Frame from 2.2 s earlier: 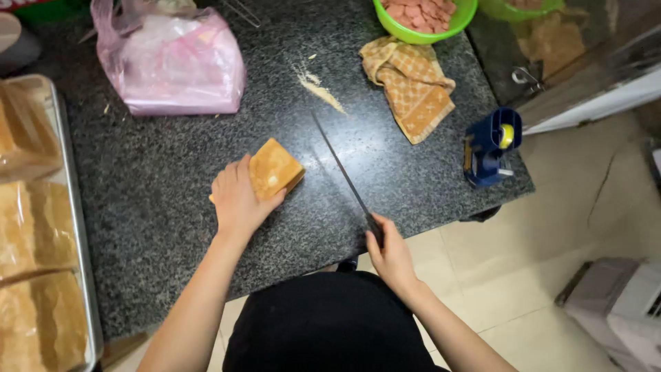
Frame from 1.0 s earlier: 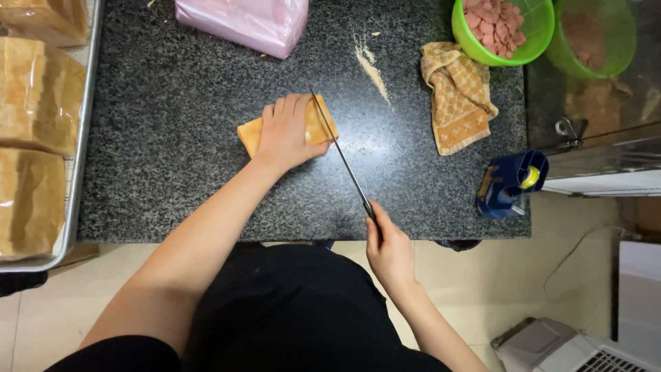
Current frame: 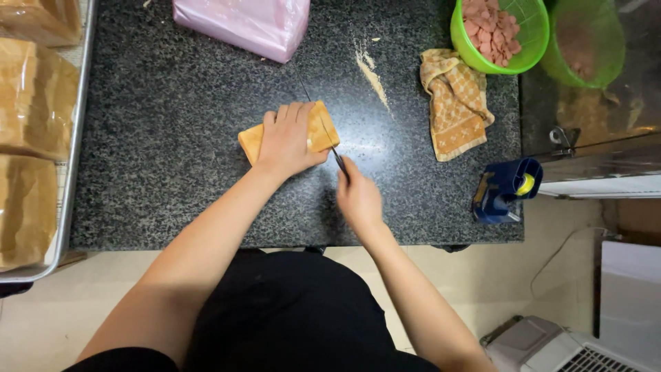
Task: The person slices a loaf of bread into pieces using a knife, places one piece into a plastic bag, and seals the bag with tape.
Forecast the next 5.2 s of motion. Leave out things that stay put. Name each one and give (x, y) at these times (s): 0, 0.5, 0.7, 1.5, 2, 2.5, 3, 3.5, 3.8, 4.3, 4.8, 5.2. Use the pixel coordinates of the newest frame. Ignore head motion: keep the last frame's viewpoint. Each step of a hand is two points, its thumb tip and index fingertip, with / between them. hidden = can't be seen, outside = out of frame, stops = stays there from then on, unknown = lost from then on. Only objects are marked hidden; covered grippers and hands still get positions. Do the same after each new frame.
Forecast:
long black-handled bread knife: (322, 128) (327, 150) (314, 126) (346, 199) (334, 162) (331, 160) (338, 180) (319, 141) (325, 155) (331, 176) (329, 177) (321, 158)
right hand: (341, 172)/(343, 159) (346, 195)/(347, 182) (335, 175)/(337, 161) (364, 247)/(367, 230) (353, 216)/(356, 199) (349, 214)/(353, 198) (355, 233)/(359, 216) (339, 195)/(344, 181) (343, 206)/(346, 192) (348, 226)/(351, 210) (348, 229)/(351, 214) (338, 205)/(341, 192)

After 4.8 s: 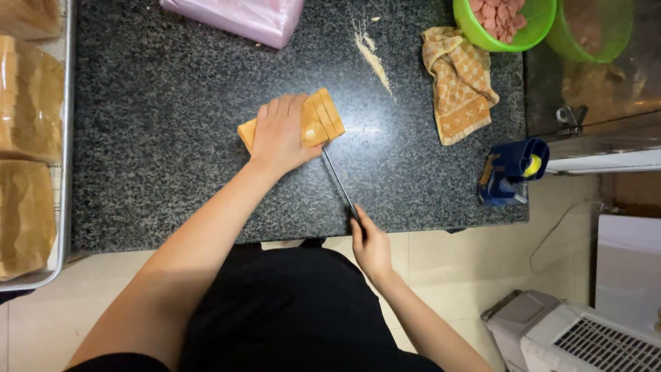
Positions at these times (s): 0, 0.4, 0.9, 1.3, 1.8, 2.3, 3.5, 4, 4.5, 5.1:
long black-handled bread knife: (333, 168) (323, 148) (345, 160) (350, 151) (336, 128) (351, 164) (340, 158) (340, 166) (339, 166) (343, 150)
golden unwrapped loaf of bread: (291, 125) (291, 124) (300, 119) (309, 117) (308, 120) (306, 117) stops
left hand: (319, 147)/(305, 95) (319, 144)/(301, 92) (326, 140)/(309, 88) (329, 144)/(314, 89) (329, 143)/(313, 91) (326, 144)/(315, 91) (326, 143)/(314, 90) (325, 143)/(312, 91) (327, 136)/(307, 87) (323, 146)/(307, 90)
right hand: (354, 221)/(356, 205) (342, 197)/(345, 183) (363, 213)/(366, 196) (370, 208)/(374, 190) (357, 176)/(360, 161) (374, 219)/(376, 202) (361, 207)/(364, 194) (362, 216)/(364, 202) (361, 215)/(363, 201) (367, 206)/(369, 190)

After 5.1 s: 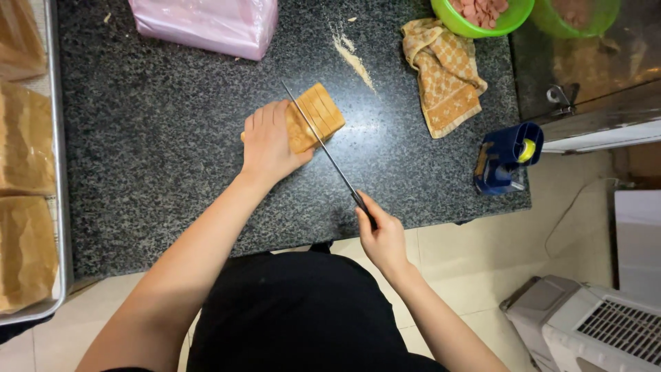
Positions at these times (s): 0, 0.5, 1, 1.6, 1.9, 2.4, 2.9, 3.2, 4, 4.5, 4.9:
long black-handled bread knife: (329, 156) (306, 122) (329, 165) (328, 168) (304, 133) (297, 125) (305, 140) (328, 171) (329, 164) (289, 110) (330, 164)
right hand: (359, 209)/(359, 193) (335, 174)/(338, 160) (355, 214)/(356, 198) (355, 215)/(357, 200) (333, 183)/(335, 169) (324, 174)/(324, 160) (332, 183)/(334, 170) (356, 216)/(357, 201) (361, 215)/(361, 197) (323, 162)/(321, 145) (361, 212)/(361, 197)

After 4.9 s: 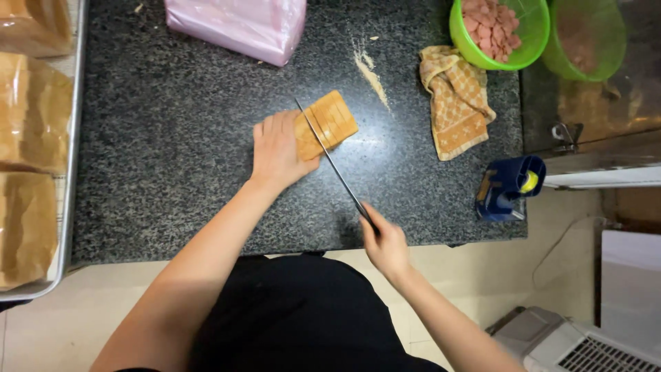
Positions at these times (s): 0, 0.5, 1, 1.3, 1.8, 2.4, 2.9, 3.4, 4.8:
long black-handled bread knife: (337, 170) (343, 193) (328, 171) (313, 152) (326, 177) (343, 204) (327, 168) (315, 153) (301, 142)
right hand: (363, 220)/(364, 205) (364, 239)/(365, 224) (353, 219)/(354, 204) (337, 196)/(338, 182) (349, 223)/(351, 208) (366, 252)/(368, 237) (354, 224)/(357, 207) (339, 201)/(340, 186) (324, 186)/(327, 172)

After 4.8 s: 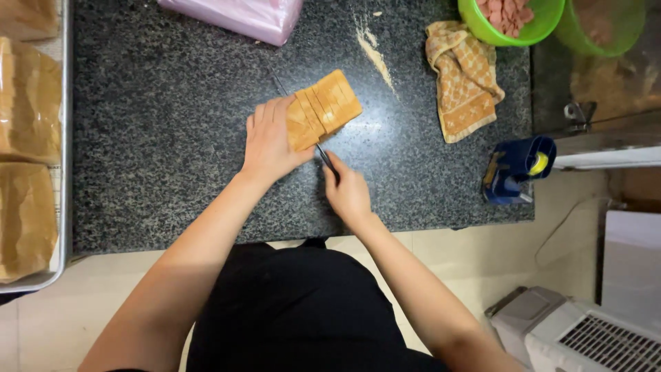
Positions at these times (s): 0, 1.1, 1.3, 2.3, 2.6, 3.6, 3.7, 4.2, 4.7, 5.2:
long black-handled bread knife: (304, 124) (350, 201) (357, 195) (299, 119) (333, 180) (300, 135) (324, 174) (305, 140) (301, 129) (357, 213)
left hand: (310, 151)/(292, 97) (309, 146)/(288, 92) (305, 155)/(284, 97) (302, 153)/(282, 97) (304, 152)/(283, 99) (302, 153)/(282, 100) (302, 151)/(281, 98) (305, 149)/(284, 99) (304, 143)/(280, 95) (302, 156)/(271, 99)
right hand: (328, 170)/(331, 155) (376, 249)/(377, 233) (376, 241)/(379, 224) (320, 165)/(320, 146) (356, 228)/(358, 209) (324, 181)/(326, 166) (344, 220)/(347, 203) (328, 191)/(331, 177) (326, 179)/(326, 163) (383, 261)/(385, 243)

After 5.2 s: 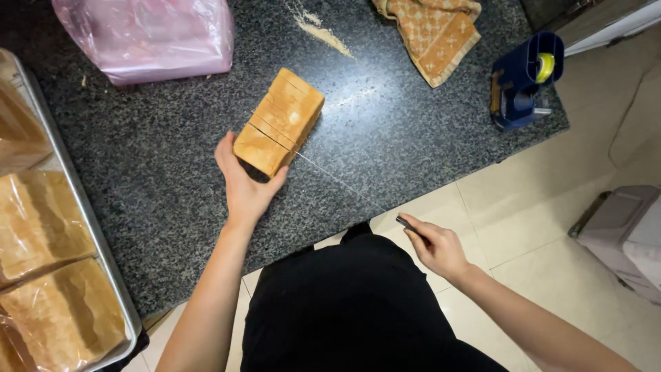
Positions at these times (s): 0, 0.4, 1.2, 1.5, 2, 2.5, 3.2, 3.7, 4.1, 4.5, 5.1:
long black-handled bread knife: (364, 196) (305, 159) (272, 145) (300, 164) (265, 144) (266, 144) (281, 152) (280, 153) (367, 209) (309, 167) (285, 162)
left hand: (284, 169)/(229, 134) (287, 166)/(232, 135) (286, 165)/(244, 129) (283, 166)/(240, 131) (285, 167)/(241, 131) (284, 166)/(241, 129) (287, 168)/(227, 135) (287, 165)/(224, 138) (289, 166)/(223, 138) (287, 171)/(235, 137) (284, 169)/(240, 134)
right hand: (408, 232)/(403, 214) (355, 203)/(350, 182) (316, 178)/(312, 162) (346, 202)/(340, 183) (311, 176)/(307, 160) (313, 177)/(309, 162) (325, 188)/(322, 174) (324, 188)/(320, 173) (407, 241)/(401, 224) (358, 211)/(353, 191) (332, 197)/(327, 181)

